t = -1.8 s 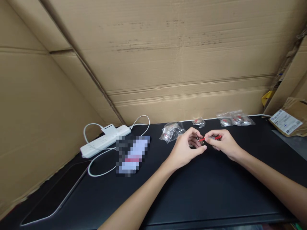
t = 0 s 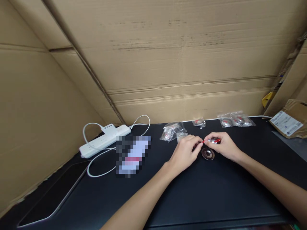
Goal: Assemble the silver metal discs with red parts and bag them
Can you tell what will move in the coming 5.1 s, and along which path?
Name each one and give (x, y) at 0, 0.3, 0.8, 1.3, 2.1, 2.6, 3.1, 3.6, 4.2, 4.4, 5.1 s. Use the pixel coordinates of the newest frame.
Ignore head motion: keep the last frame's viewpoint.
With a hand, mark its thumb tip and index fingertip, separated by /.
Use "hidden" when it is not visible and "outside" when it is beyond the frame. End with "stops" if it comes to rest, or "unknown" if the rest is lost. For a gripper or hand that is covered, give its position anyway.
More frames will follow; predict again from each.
silver metal disc: (214, 141) (214, 137) (211, 136) (204, 134) (203, 133) (204, 134) (205, 136) (203, 135) (208, 144) stops
red strap: (218, 141) (219, 137) (214, 136) (207, 137) (205, 136) (205, 137) (204, 139) (203, 137) (204, 146) (205, 144) hidden
left hand: (203, 144)/(204, 144) (201, 140)/(203, 143) (204, 135)/(205, 132) (205, 136)/(201, 136) (204, 136)/(201, 136) (204, 137)/(204, 136) (203, 137)/(206, 139) (202, 134)/(202, 135) (206, 135)/(205, 139) stops
right hand: (205, 142)/(204, 144) (207, 139)/(205, 135) (208, 141)/(204, 129) (205, 139)/(206, 131) (207, 138)/(205, 142) (207, 138)/(206, 144) (206, 142)/(210, 150) (206, 137)/(208, 145) (206, 141)/(206, 143) (206, 139)/(208, 142) (214, 130)/(214, 134)

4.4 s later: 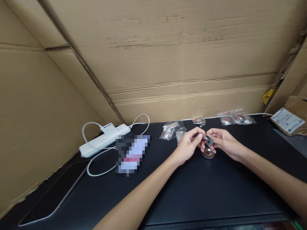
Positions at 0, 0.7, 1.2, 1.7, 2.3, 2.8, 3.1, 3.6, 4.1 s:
silver metal disc: (208, 153) (208, 153) (208, 153) (208, 153) (208, 153) (207, 151) (207, 149) (203, 145) (201, 140)
silver metal disc: (208, 141) (208, 140) (207, 139) (220, 148) stops
red strap: (205, 141) hidden hidden hidden hidden (225, 141) (219, 139) (216, 139) (214, 136)
left hand: (206, 134)/(206, 138) (207, 133)/(207, 137) (206, 136)/(209, 132) (210, 151)/(211, 154) (206, 143)/(208, 141) (207, 148)/(205, 144) (207, 148)/(205, 148) (202, 144)/(204, 143) (202, 139)/(201, 139)
right hand: (206, 136)/(207, 140) (214, 128)/(214, 132) (209, 137)/(214, 141) (220, 146)/(225, 149) (223, 136)/(225, 137) (217, 136)/(214, 135) (216, 141)/(211, 136) (215, 136)/(216, 137) (214, 135)/(214, 136)

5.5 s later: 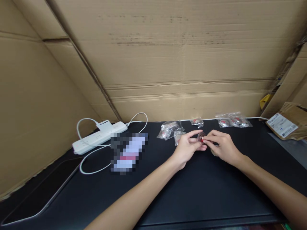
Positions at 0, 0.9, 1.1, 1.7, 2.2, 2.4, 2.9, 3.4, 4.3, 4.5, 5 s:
red strap: (203, 139) (208, 139) (208, 140) (208, 138) (209, 138) (209, 137) (209, 138) (210, 136) (211, 139) (209, 138) (204, 135)
left hand: (204, 143)/(202, 131) (203, 145)/(205, 131) (202, 144)/(206, 132) (205, 143)/(206, 131) (207, 143)/(207, 131) (208, 143)/(209, 130) (208, 143)/(208, 131) (209, 145)/(207, 133) (210, 145)/(208, 133) (209, 142)/(207, 136) (202, 131)/(209, 136)
right hand: (205, 141)/(201, 141) (207, 140)/(204, 141) (206, 140)/(203, 142) (207, 139)/(204, 140) (207, 139)/(204, 141) (208, 138)/(204, 140) (207, 139)/(204, 142) (205, 138)/(206, 138) (206, 140)/(207, 146) (208, 142)/(207, 149) (208, 138)/(203, 135)

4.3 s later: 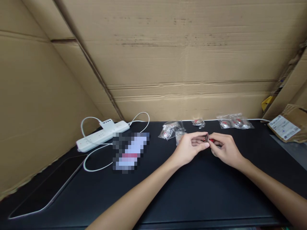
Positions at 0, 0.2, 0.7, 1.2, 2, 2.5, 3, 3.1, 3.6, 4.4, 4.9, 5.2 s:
silver metal disc: (207, 139) (205, 140) (202, 136) (206, 136) (209, 141) (204, 141) (206, 139) (206, 138) (206, 139) (204, 150) stops
silver metal disc: (216, 153) (216, 153) (216, 153) (216, 153) (216, 153) (216, 153) (216, 153) (216, 153) (216, 153) (216, 153) (216, 152) (210, 138)
red strap: (212, 141) (210, 139) (206, 136) (211, 137) (206, 143) (203, 142) (203, 141) (203, 140) (202, 140) (202, 152) stops
left hand: (211, 146)/(209, 134) (210, 143)/(208, 138) (204, 132)/(210, 137) (207, 137)/(205, 135) (205, 143)/(207, 145) (200, 143)/(200, 147) (203, 141)/(201, 145) (202, 141)/(200, 144) (198, 138)/(197, 143) (200, 148)/(202, 149) (200, 144)/(200, 149) (206, 139)/(205, 142)
right hand: (207, 141)/(208, 147) (209, 143)/(207, 150) (209, 139)/(204, 136) (209, 138)/(206, 138) (206, 145)/(210, 147) (204, 143)/(202, 144) (202, 145)/(202, 141) (202, 145)/(202, 140) (203, 145)/(203, 137) (204, 155)/(201, 145) (215, 148)/(217, 149) (211, 136)/(213, 136)

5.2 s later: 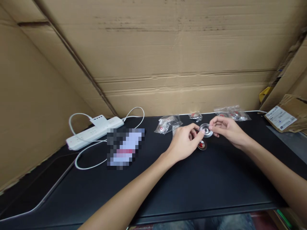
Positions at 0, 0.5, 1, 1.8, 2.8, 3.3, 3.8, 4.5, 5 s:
silver metal disc: (202, 145) (202, 145) (202, 145) (202, 145) (202, 145) (202, 145) (202, 145) (202, 145) (195, 135)
silver metal disc: (206, 130) (191, 124) (194, 128) (200, 130) (201, 130) (200, 131) (201, 130) (207, 129) (206, 133)
red strap: (201, 145) (201, 145) (201, 145) (201, 145) (201, 145) (201, 145) (201, 145) (201, 145) (199, 136)
red strap: (196, 133) (196, 133) (202, 133) (204, 133) (203, 133) (200, 133) (201, 132) (209, 130) (207, 130)
left hand: (204, 131)/(202, 135) (190, 124)/(189, 126) (193, 127)/(193, 130) (200, 132)/(203, 134) (201, 132)/(203, 135) (200, 132)/(202, 135) (203, 131)/(206, 132) (197, 131)/(199, 129) (195, 136)/(195, 137)
right hand: (209, 128)/(211, 128) (200, 133)/(193, 133) (204, 132)/(204, 135) (203, 132)/(199, 134) (204, 135)/(199, 134) (205, 134)/(202, 134) (205, 133)/(200, 131) (205, 130)/(211, 130) (205, 133)/(206, 131)

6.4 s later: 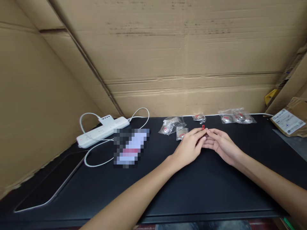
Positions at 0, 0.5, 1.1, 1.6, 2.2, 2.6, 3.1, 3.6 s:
silver metal disc: (203, 137) (202, 138) (200, 138) (198, 128) (201, 131) (207, 129) stops
silver metal disc: (206, 134) (205, 137) (203, 136) (200, 128) (203, 130) (209, 129) (211, 132) (216, 131)
red strap: (203, 127) hidden hidden (193, 131) (199, 133) (205, 133) (211, 130) (214, 134)
red strap: hidden hidden hidden (204, 130) (207, 130) (213, 128) (213, 129) (219, 130)
clear plastic bag: (175, 123) (175, 123) (175, 123) (175, 123) (175, 123) (175, 123) (176, 118) (195, 137)
left hand: (205, 138)/(211, 130) (205, 142)/(211, 130) (202, 142)/(202, 135) (205, 133)/(201, 127) (208, 139)/(205, 127) (190, 124)/(190, 116) (172, 115)/(170, 116) (200, 130)/(197, 130)
right hand: (205, 131)/(207, 132) (202, 135)/(203, 134) (201, 136)/(200, 134) (207, 129)/(207, 128) (205, 132)/(202, 132) (208, 129)/(206, 131) (205, 137)/(206, 128) (210, 138)/(209, 123)

